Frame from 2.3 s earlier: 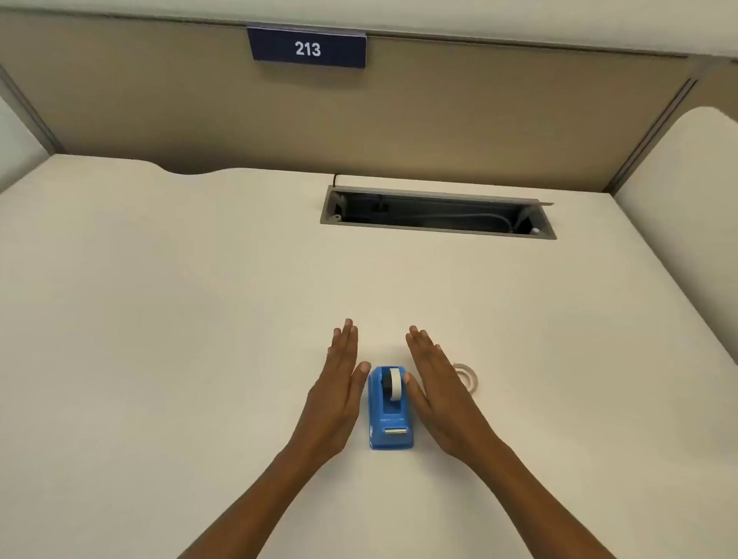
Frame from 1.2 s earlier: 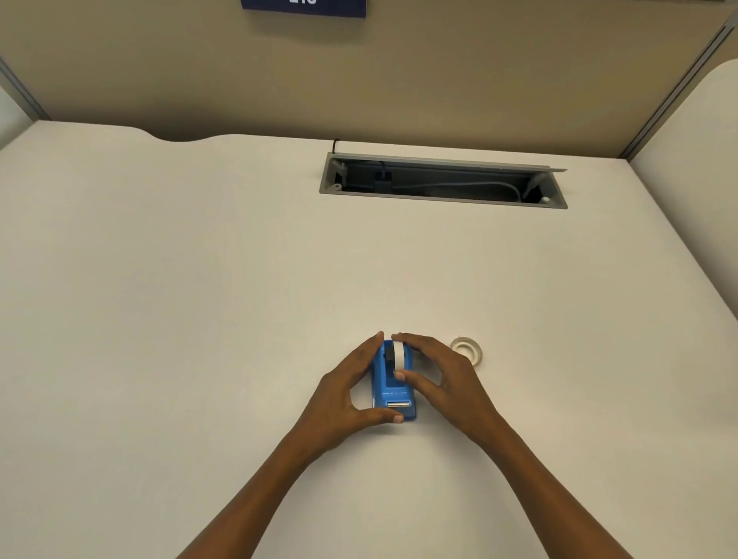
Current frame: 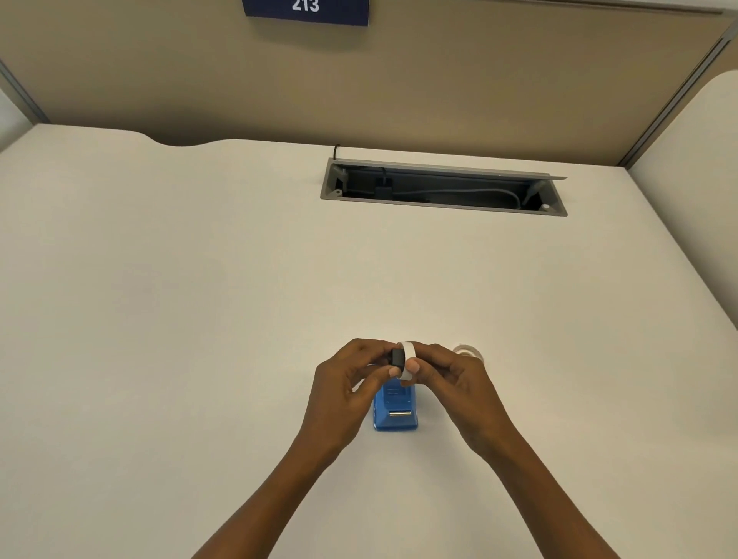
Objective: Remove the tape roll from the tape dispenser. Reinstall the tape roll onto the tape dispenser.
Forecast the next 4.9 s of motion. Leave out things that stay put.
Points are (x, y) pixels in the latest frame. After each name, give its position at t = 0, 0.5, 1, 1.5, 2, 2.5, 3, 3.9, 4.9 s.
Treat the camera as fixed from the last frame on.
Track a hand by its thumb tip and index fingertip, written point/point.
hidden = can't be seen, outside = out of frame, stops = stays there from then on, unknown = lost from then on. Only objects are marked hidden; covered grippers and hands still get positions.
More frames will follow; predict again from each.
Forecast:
white tape roll: (408, 360) (403, 355) (400, 316) stops
clear tape roll: (468, 356) (468, 356) (468, 356) (466, 361) (464, 365) (429, 359) (412, 367) (398, 363) (397, 367)
black spool core: (398, 358) (392, 355) (371, 345) (373, 350) (384, 358) (406, 364) (405, 369) (391, 364) (390, 368)
left hand: (394, 364)/(402, 346) (391, 360)/(395, 347) (370, 348)/(371, 335) (372, 355)/(371, 339) (383, 365)/(382, 347) (405, 371)/(403, 350) (406, 380)/(407, 356) (383, 374)/(372, 345) (389, 374)/(380, 345)
right hand: (408, 362)/(397, 345) (402, 371)/(399, 338) (389, 326)/(402, 300) (416, 336)/(422, 311) (453, 385)/(442, 352) (425, 383)/(422, 335) (410, 389)/(405, 343) (391, 379)/(394, 340) (402, 368)/(403, 338)

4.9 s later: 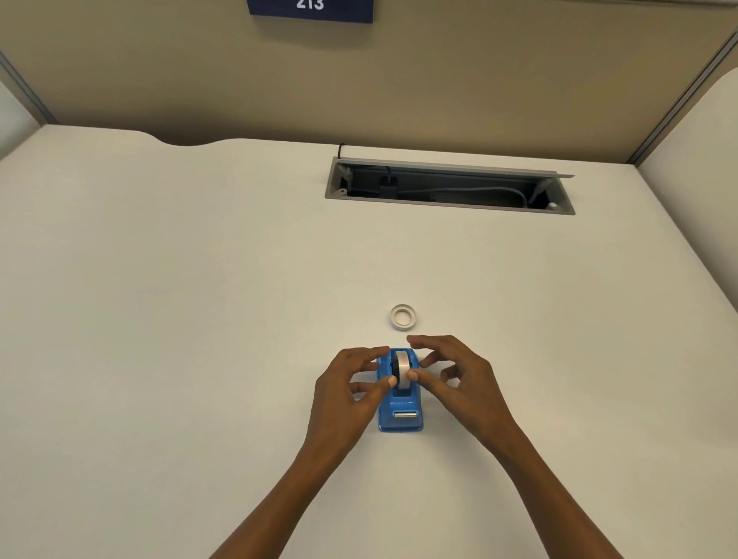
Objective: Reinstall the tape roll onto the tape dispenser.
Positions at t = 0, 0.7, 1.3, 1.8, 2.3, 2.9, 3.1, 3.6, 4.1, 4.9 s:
left hand: (394, 375)/(385, 346) (406, 370)/(393, 334) (409, 376)/(395, 337) (408, 374)/(391, 333) (403, 377)/(401, 346) (405, 376)/(400, 341) (408, 376)/(396, 336) (403, 371)/(402, 351) stops
right hand: (407, 368)/(409, 338) (417, 367)/(403, 353) (413, 359)/(400, 342) (419, 366)/(402, 350) (415, 357)/(405, 337) (415, 373)/(402, 350) (402, 373)/(401, 345) (419, 367)/(410, 345) (415, 372)/(402, 348) (411, 366)/(408, 341)

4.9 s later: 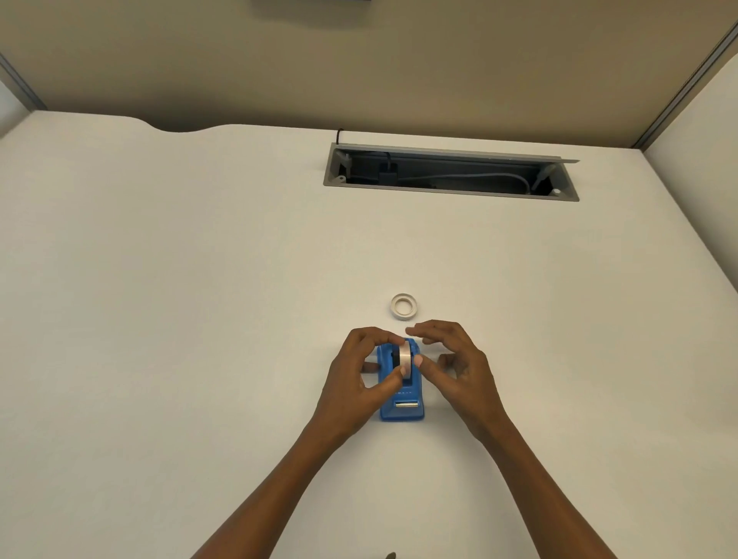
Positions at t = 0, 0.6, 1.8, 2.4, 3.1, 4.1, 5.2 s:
left hand: (406, 365)/(405, 338) (407, 368)/(401, 336) (406, 366)/(404, 340) (409, 369)/(396, 327) (411, 367)/(402, 336) (410, 374)/(405, 336) (416, 418)/(396, 325)
right hand: (412, 356)/(409, 331) (414, 357)/(406, 338) (420, 355)/(409, 337) (417, 358)/(402, 335) (407, 362)/(405, 337) (413, 339)/(409, 335) (409, 360)/(409, 353)

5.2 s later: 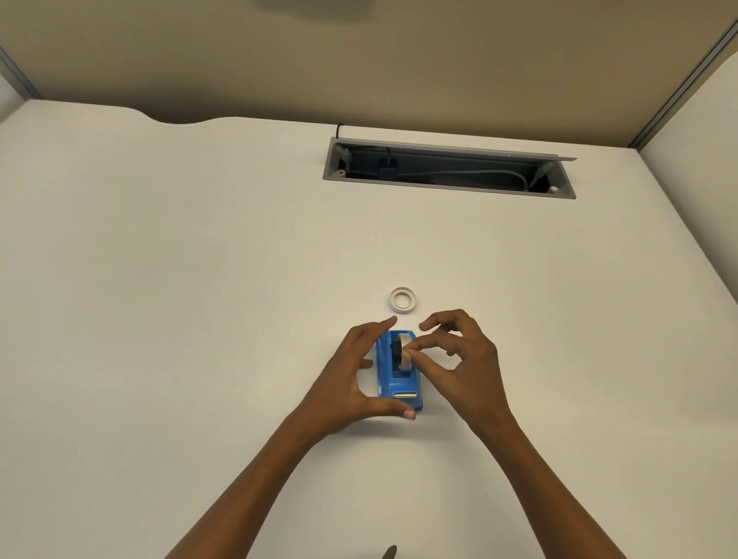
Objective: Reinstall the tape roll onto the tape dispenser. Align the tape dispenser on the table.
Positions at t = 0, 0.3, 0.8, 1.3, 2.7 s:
left hand: (415, 408)/(396, 317) (405, 409)/(395, 323) (406, 405)/(395, 324) (407, 405)/(395, 325) (383, 396)/(382, 316)
right hand: (408, 352)/(409, 344) (406, 363)/(408, 354) (407, 391)/(405, 380) (405, 407)/(404, 392) (416, 412)/(415, 409)

